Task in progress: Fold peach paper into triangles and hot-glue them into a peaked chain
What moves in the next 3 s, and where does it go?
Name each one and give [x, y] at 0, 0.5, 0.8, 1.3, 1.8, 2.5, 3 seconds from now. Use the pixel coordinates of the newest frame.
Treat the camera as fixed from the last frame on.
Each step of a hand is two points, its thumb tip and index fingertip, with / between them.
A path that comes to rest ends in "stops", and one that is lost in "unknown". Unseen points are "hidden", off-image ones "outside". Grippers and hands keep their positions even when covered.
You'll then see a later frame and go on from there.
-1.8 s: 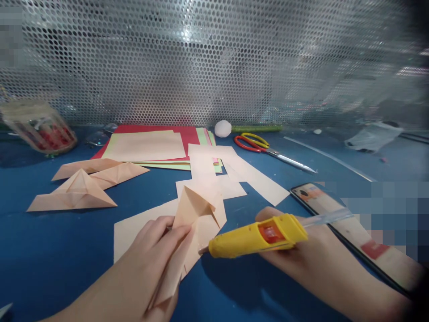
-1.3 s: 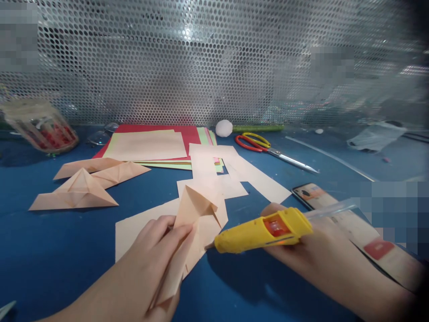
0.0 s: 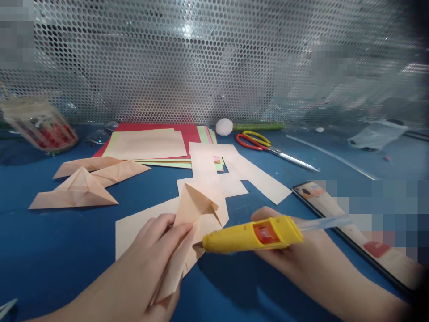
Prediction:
yellow hot glue gun: [257, 235] [252, 227] [250, 236] [260, 243] [254, 242] [259, 251] [264, 248]
left hand: [160, 265]/[195, 231] [166, 258]/[196, 233] [167, 262]/[199, 239] [167, 260]/[197, 237] [173, 255]/[199, 245] [172, 256]/[198, 238] [175, 262]/[197, 254]
right hand: [251, 228]/[254, 239] [250, 224]/[251, 232] [246, 230]/[253, 237] [255, 232]/[264, 243] [248, 232]/[258, 245] [246, 241]/[263, 251] [252, 237]/[269, 251]

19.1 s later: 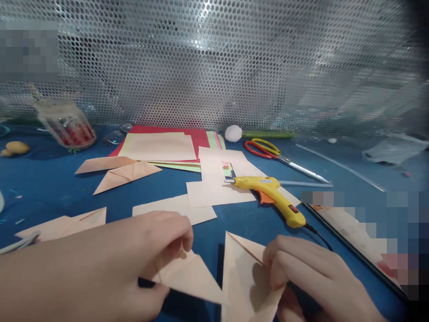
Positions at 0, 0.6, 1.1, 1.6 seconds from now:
folded peach paper triangle unit: [247, 277] [227, 270] [225, 270] [223, 272]
right hand: [277, 281]/[282, 299] [234, 284]/[252, 287] [243, 267]/[246, 288] [247, 264]/[227, 270]

